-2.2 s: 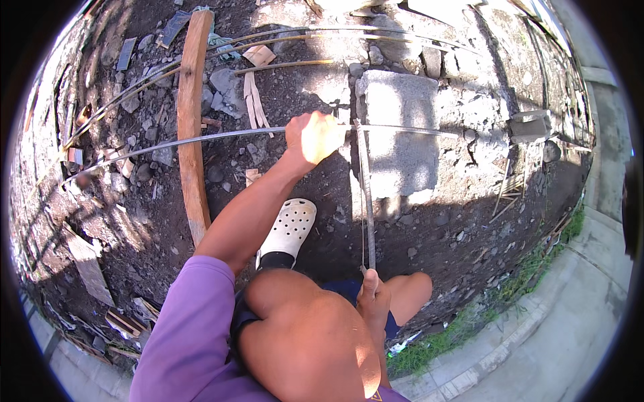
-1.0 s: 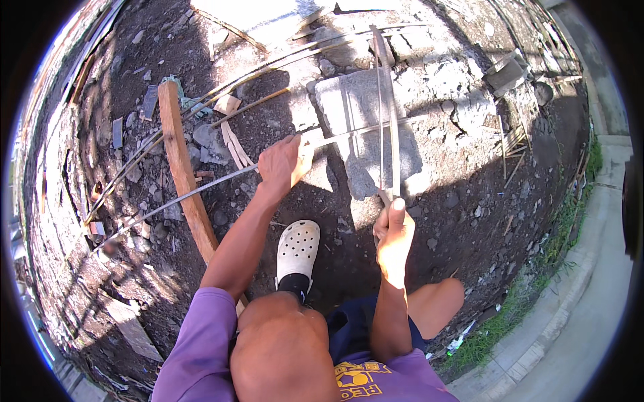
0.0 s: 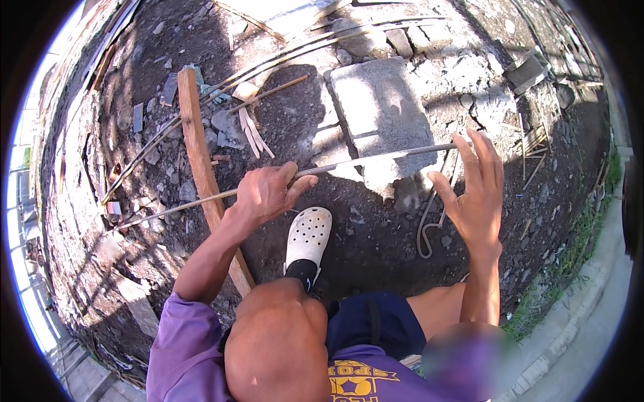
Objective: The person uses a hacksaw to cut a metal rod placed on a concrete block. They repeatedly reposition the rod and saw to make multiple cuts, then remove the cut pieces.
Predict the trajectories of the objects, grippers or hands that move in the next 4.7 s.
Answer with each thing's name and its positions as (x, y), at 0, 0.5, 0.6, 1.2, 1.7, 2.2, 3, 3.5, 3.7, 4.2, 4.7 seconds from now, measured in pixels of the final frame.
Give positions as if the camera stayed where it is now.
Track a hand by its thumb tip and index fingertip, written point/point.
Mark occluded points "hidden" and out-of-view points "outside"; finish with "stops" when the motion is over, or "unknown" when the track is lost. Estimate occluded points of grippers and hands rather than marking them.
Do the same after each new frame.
long metal rod: (277, 181) (250, 232) (249, 238) (217, 195) (235, 214) (230, 221) (207, 250) (214, 263) (209, 234) (237, 195) (278, 191)
short metal rod piece: hidden hidden hidden hidden hidden hidden hidden hidden (339, 218) (413, 152) (419, 167)
left hand: (313, 181)/(285, 182) (242, 243)/(225, 234) (235, 244)/(218, 243) (198, 199)/(176, 199) (207, 215)/(189, 215) (208, 225)/(191, 226) (211, 252)/(188, 265) (216, 270)/(198, 282) (200, 245)/(181, 260) (229, 216)/(219, 229) (260, 211)/(245, 227)
right hand: (442, 170)/(460, 145) (400, 231)/(418, 228) (393, 234)/(411, 231) (359, 213)/(374, 212) (358, 227)/(372, 226) (353, 226)/(368, 224) (351, 245)/(362, 250) (346, 243)/(356, 249) (355, 231)/(368, 236) (464, 211)/(470, 224) (461, 211)/(463, 218)

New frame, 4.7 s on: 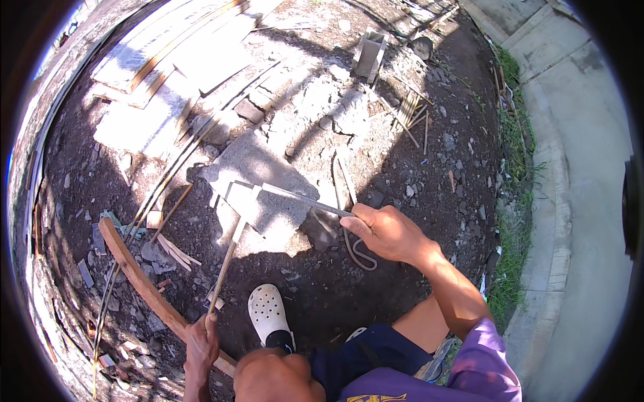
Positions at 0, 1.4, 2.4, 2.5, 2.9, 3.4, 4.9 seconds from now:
long metal rod: (217, 289) (248, 252) (211, 261) stops
short rusty metal rod: (171, 212) (171, 212) (171, 212) (171, 212) (171, 212) (176, 208) (277, 161)
short metal rod piece: (317, 205) (429, 135) stops
left hand: (208, 312)/(208, 330) (235, 287)/(226, 280) (198, 281)/(191, 283) (204, 281)/(196, 282) (207, 281)/(193, 271) (171, 220)/(166, 214) (270, 176)/(270, 171)
right hand: (349, 225)/(361, 226) (315, 275)/(317, 275) (304, 284)/(306, 284) (305, 285)/(308, 285) (306, 280)/(310, 280) (306, 289)/(309, 290) (297, 297)/(299, 292)

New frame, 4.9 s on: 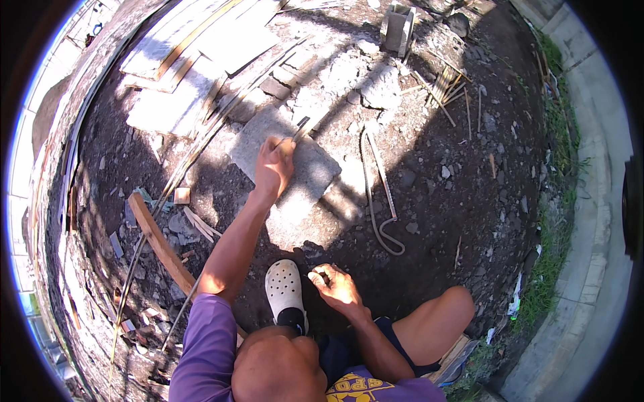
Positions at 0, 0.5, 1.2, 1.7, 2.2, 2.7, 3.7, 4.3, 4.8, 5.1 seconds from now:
hacksaw: (378, 189) (378, 189) (378, 189) (378, 189) (376, 180) (384, 181) (347, 290) (277, 198) (291, 199) (274, 184)
long metal rod: (233, 231) (233, 231) (243, 214) (244, 214) (234, 231) (223, 247) (223, 253) (224, 256) (222, 261) (214, 283)
short rusty metal rod: (300, 135) (298, 135) (300, 135) (304, 135) (304, 139) (300, 145) (298, 155) (305, 150) (307, 150) (320, 139)
left hand: (292, 150)/(292, 145) (292, 146)/(290, 143) (299, 146)/(292, 140) (301, 146)/(295, 138) (307, 147)/(300, 138) (304, 152)/(298, 143) (305, 154)/(303, 152) (315, 151)/(312, 149) (319, 149)/(318, 147) (331, 141)/(328, 142)
right hand: (313, 275)/(317, 270) (312, 275)/(317, 269) (315, 273)/(319, 268) (315, 271)/(320, 270) (371, 237)/(384, 225) (386, 239)/(395, 229) (381, 323)/(401, 321) (320, 248)/(333, 254) (337, 250)/(349, 258) (326, 233)/(335, 243)

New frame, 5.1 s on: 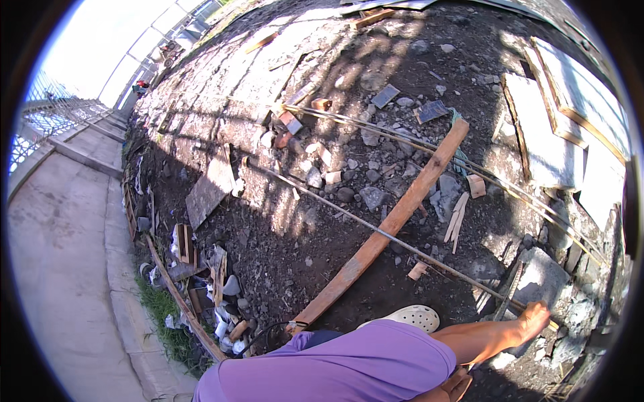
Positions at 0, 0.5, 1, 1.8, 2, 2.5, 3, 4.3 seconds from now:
long metal rod: (394, 239) (385, 229) (388, 229) (390, 230) stops
left hand: (533, 326)/(532, 323) (537, 320)/(536, 317) (542, 307)/(540, 309) (541, 299)/(539, 308) (539, 317)/(537, 314) stops
right hand: (472, 360)/(462, 367) (492, 337)/(484, 344) (501, 333)/(493, 340) (507, 327)/(498, 334) (508, 326)/(499, 333) (509, 328)/(500, 333) (509, 327)/(500, 332) (499, 323)/(489, 327)

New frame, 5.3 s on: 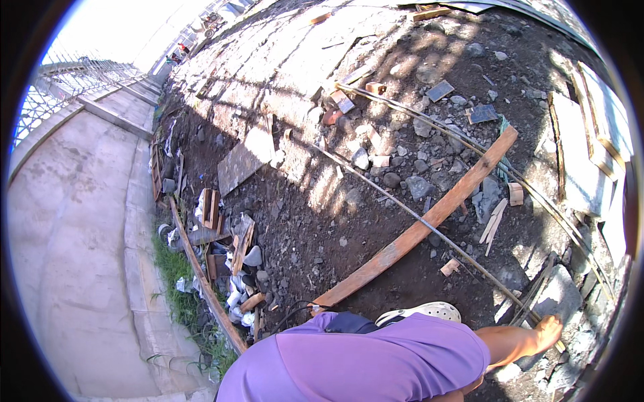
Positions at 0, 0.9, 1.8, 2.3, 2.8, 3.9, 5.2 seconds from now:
hacksaw: (530, 299) (526, 322) (522, 317) (525, 312) (525, 313) (519, 322) (512, 331)
long metal rod: (428, 225) (471, 261) (472, 263) (472, 269) (472, 268) (473, 269) (468, 268)
right hand: (508, 332)/(497, 333) (479, 364)/(468, 362) (485, 358)/(474, 354) (491, 359)/(469, 365) (497, 362)/(473, 373) (487, 375)/(462, 386) (473, 387)/(450, 395)

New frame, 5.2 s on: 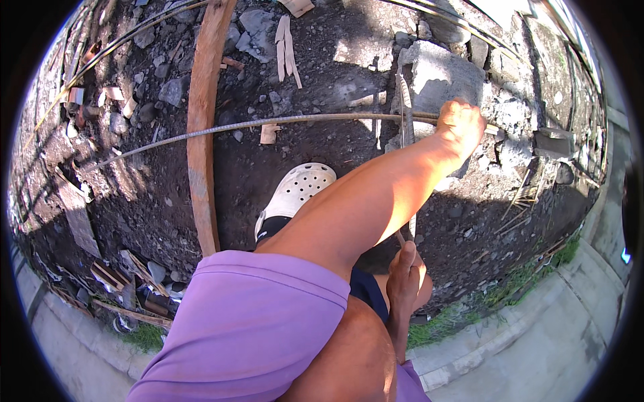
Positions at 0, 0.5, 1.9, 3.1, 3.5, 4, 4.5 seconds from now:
hacksaw: (406, 146) (407, 145) (425, 124) (457, 151) (450, 139) (421, 115) (423, 115)
long metal rod: (287, 120) (289, 120) (327, 116) (322, 116) (322, 87) (308, 81) (313, 75)
short rusty metal rod: (458, 123) (458, 122) (457, 28) (313, 31) stops
left hand: (464, 128)/(461, 129) (467, 132)/(465, 134) outside (334, 100)/(322, 83) (314, 96)/(286, 97) (329, 84)/(297, 91) (362, 78)/(343, 80)
right hand: (410, 237)/(393, 255) (411, 235)/(393, 250) (415, 204)/(397, 220) (433, 237)/(411, 252) (430, 229)/(410, 249) (415, 202)/(393, 228) (419, 199)/(396, 224)

